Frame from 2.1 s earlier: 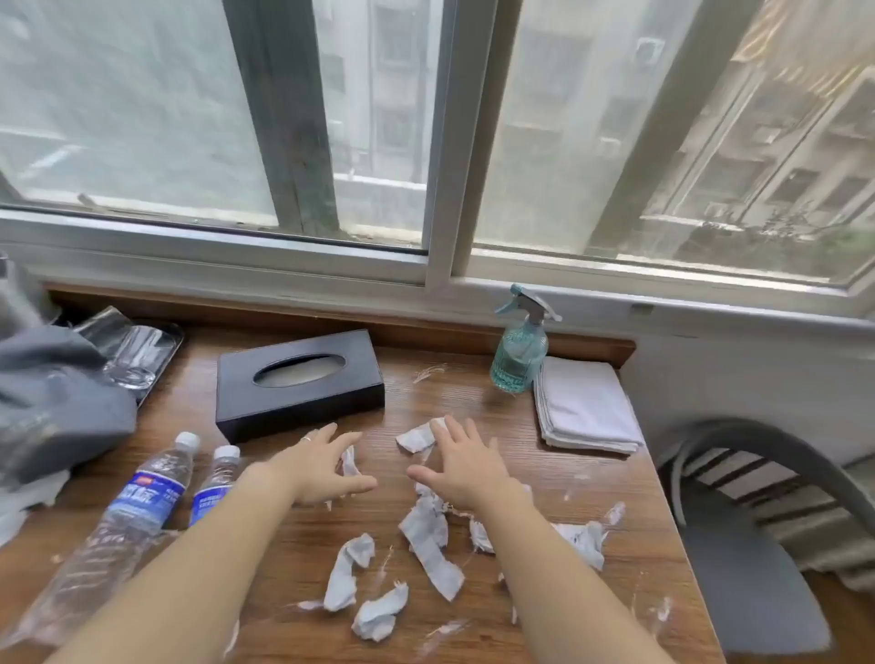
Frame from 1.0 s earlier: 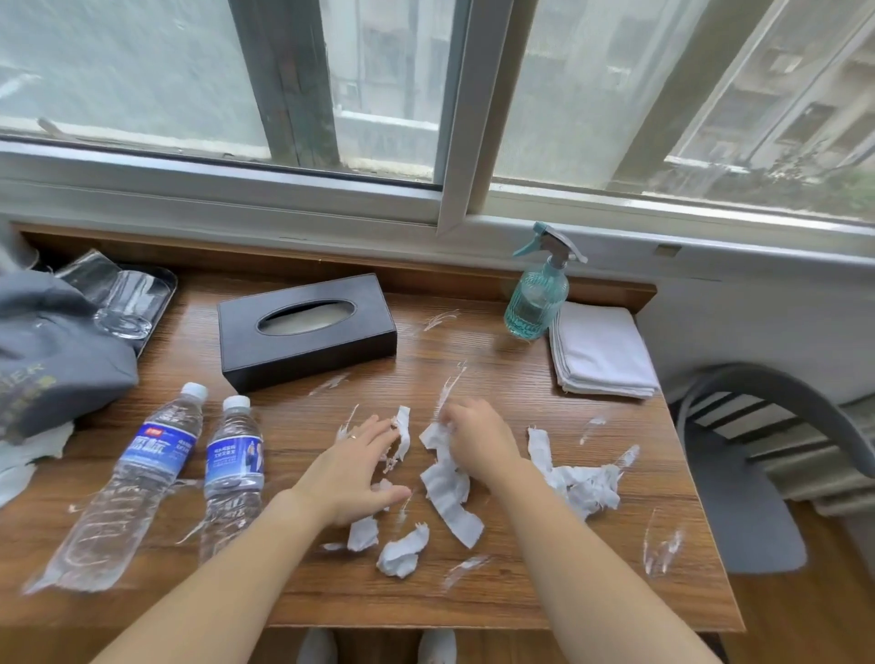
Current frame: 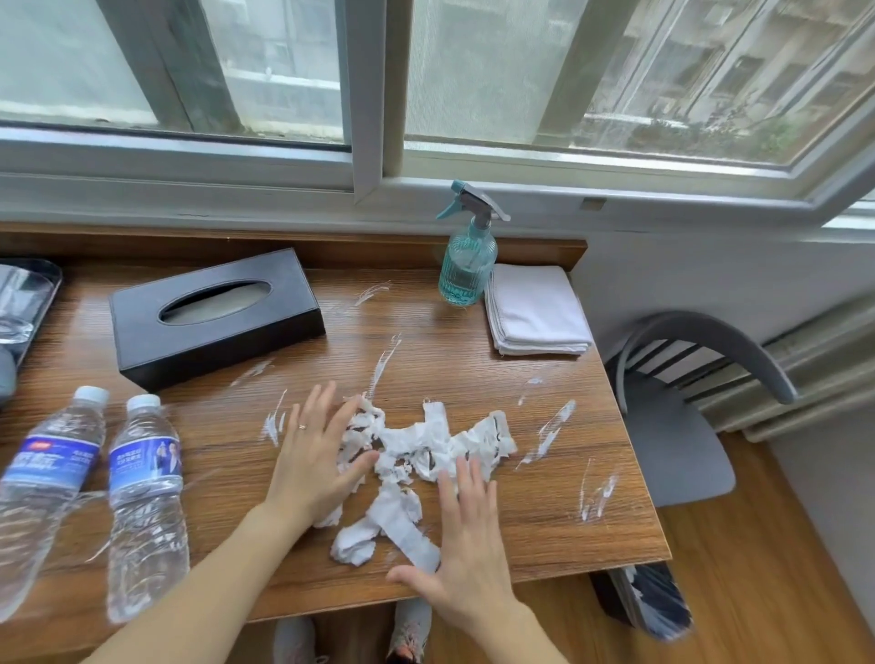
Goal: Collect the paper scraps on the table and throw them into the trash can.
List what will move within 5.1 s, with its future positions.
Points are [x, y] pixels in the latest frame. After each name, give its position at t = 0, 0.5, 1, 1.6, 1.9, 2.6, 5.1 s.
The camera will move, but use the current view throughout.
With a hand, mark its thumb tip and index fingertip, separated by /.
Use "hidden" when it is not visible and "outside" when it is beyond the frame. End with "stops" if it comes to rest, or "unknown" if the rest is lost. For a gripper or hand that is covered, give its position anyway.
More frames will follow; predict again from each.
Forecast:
white paper scraps: [407, 472] [414, 462] [405, 468] [418, 464] [405, 466] [407, 465] outside
left hand: [375, 447]/[359, 396] [397, 502]/[379, 421] [385, 476]/[390, 421] [406, 455]/[417, 446] [403, 466]/[417, 446] [391, 455]/[405, 434] outside
right hand: [385, 562]/[444, 460] [416, 491]/[458, 422] [396, 487]/[424, 420] [389, 493]/[444, 422] [388, 479]/[410, 417] [400, 472]/[428, 417] outside

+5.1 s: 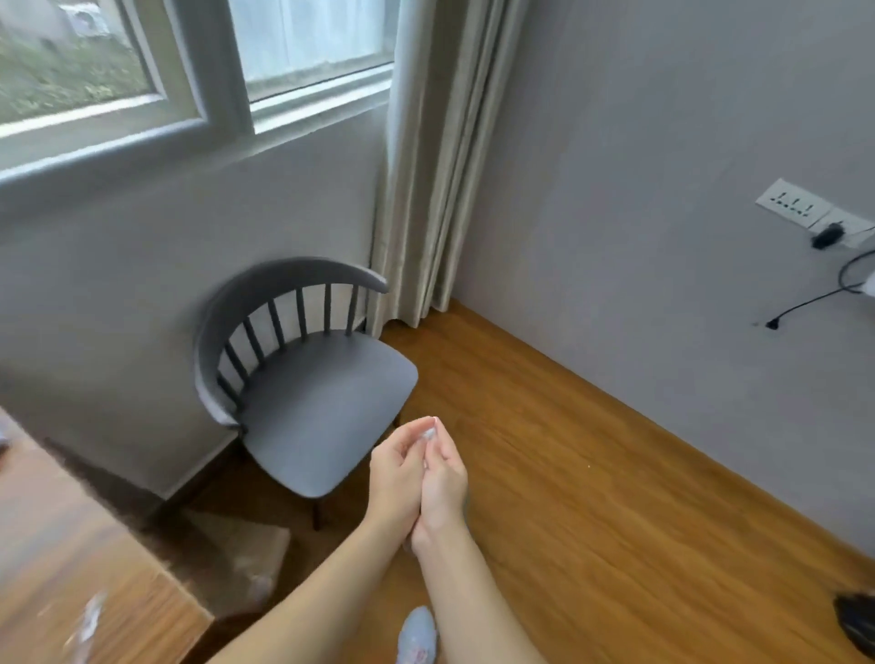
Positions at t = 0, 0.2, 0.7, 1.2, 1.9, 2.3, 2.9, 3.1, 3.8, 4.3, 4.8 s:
white paper scraps: [428, 438] [477, 424] [459, 465] [438, 482] [430, 492] [430, 492] hidden hidden hidden hidden hidden
left hand: [430, 436]/[436, 420] [474, 424]/[478, 413] [455, 465]/[461, 458] [439, 488]/[430, 481] [443, 429]/[427, 413] [396, 397]/[372, 371] [144, 485]/[65, 459] outside unknown
right hand: [428, 438]/[424, 419] [478, 428]/[471, 419] [457, 473]/[452, 466] [451, 486]/[450, 486] [452, 424]/[458, 424] [409, 384]/[420, 379] [145, 429]/[171, 395] outside unknown

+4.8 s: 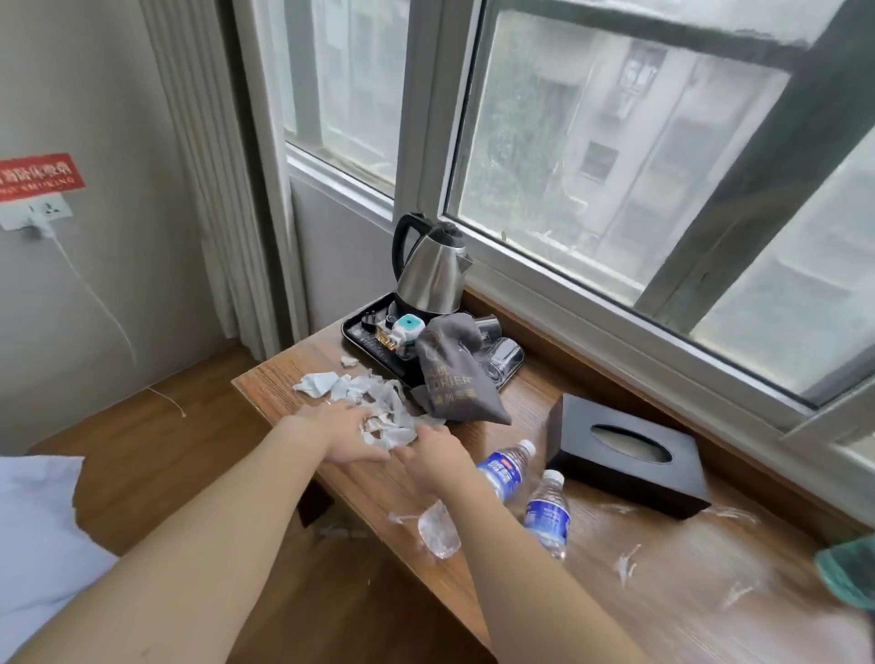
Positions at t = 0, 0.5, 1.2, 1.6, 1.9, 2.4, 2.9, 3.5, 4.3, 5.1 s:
white paper scraps: [366, 404] [373, 416] [363, 419] [352, 418] [347, 436] [354, 441] [370, 416] [362, 423] [409, 415] outside
left hand: [392, 453]/[369, 406] [363, 417]/[360, 379] [351, 398]/[362, 369] [339, 399]/[362, 370] [354, 383]/[381, 370] [362, 395]/[375, 402] [354, 384]/[379, 383] [345, 393]/[368, 375] [388, 378]/[404, 369] outside
right hand: [396, 445]/[414, 437] [407, 433]/[418, 420] [368, 409]/[397, 403] [341, 380]/[386, 371] [357, 394]/[369, 390] [306, 418]/[367, 400] [354, 399]/[386, 383] [351, 401]/[370, 391] [403, 389]/[416, 380] outside

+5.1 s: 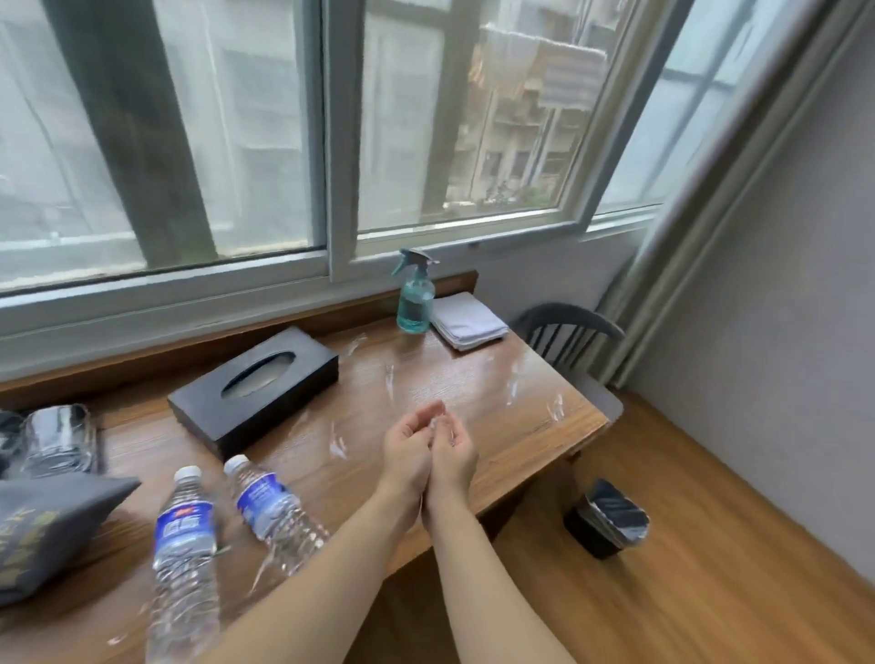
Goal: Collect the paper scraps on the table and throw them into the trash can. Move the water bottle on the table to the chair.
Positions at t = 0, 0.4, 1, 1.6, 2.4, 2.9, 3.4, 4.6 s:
white paper scraps: [432, 427] [541, 423] [659, 418] [678, 475] [614, 511] [608, 516] stops
left hand: [438, 426]/[443, 405] [584, 393]/[588, 382] [687, 393]/[691, 386] [717, 450]/[713, 445] [641, 486]/[634, 484] [647, 476]/[639, 473] [664, 413]/[652, 411] [566, 349]/[536, 343]
right hand: [439, 420]/[430, 407] [582, 391]/[573, 384] [693, 396]/[679, 394] [717, 450]/[706, 451] [647, 489]/[641, 496] [655, 483]/[647, 491] [674, 420]/[672, 430] [565, 344]/[557, 345]

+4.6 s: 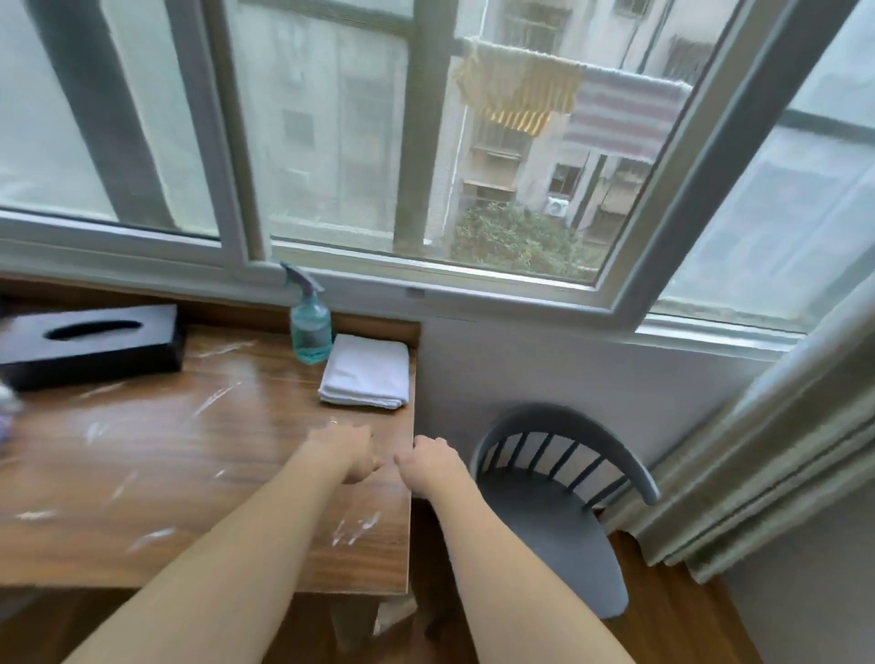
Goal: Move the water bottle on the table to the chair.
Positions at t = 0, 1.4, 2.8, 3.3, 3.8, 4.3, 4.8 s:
clear water bottle with blue label: hidden outside [201, 449] [446, 496] [566, 496] [591, 491] [550, 463]
clear water bottle with blue label: hidden outside [243, 468] [487, 521] [607, 520] [625, 502] [573, 466]
left hand: [383, 456]/[367, 429] outside [210, 468]/[214, 419] [465, 516]/[455, 463] [590, 513]/[577, 468] [612, 499]/[587, 469] [561, 476]/[543, 454]
right hand: [399, 450]/[417, 449] outside [231, 460]/[287, 430] [467, 498]/[527, 486] [601, 491]/[638, 501] [605, 493]/[631, 484] [553, 472]/[573, 460]

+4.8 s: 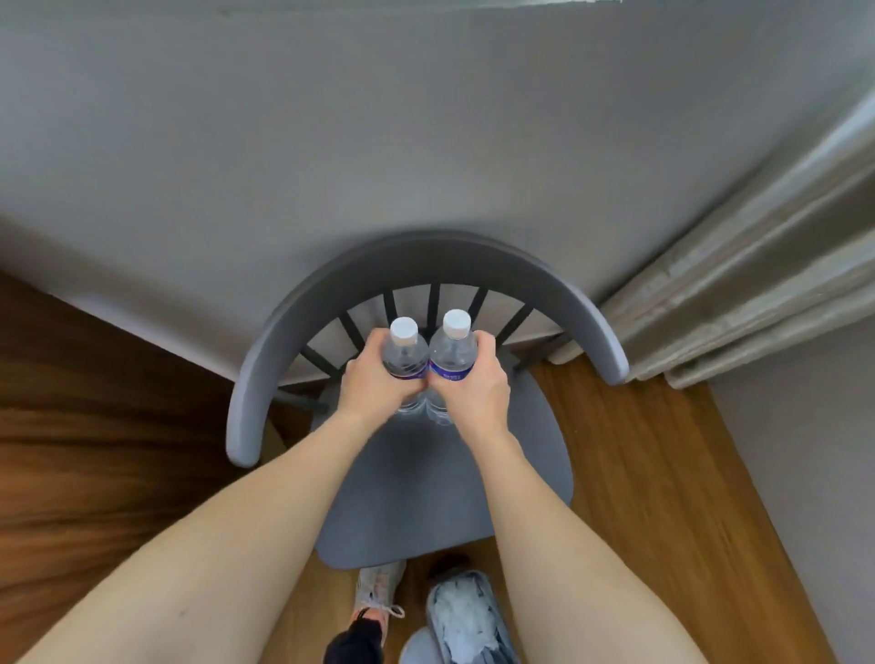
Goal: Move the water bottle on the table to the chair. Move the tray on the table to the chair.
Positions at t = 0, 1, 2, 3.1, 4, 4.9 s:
clear water bottle with blue label: [405, 364] [402, 334] [327, 395] hidden hidden hidden
clear water bottle with blue label: [451, 360] [442, 329] [393, 404] hidden hidden hidden
left hand: [434, 378]/[402, 341] [419, 356]/[393, 319] [141, 581]/[119, 475] unknown
right hand: [423, 370]/[461, 339] [427, 351]/[451, 320] [185, 499]/[276, 404] unknown

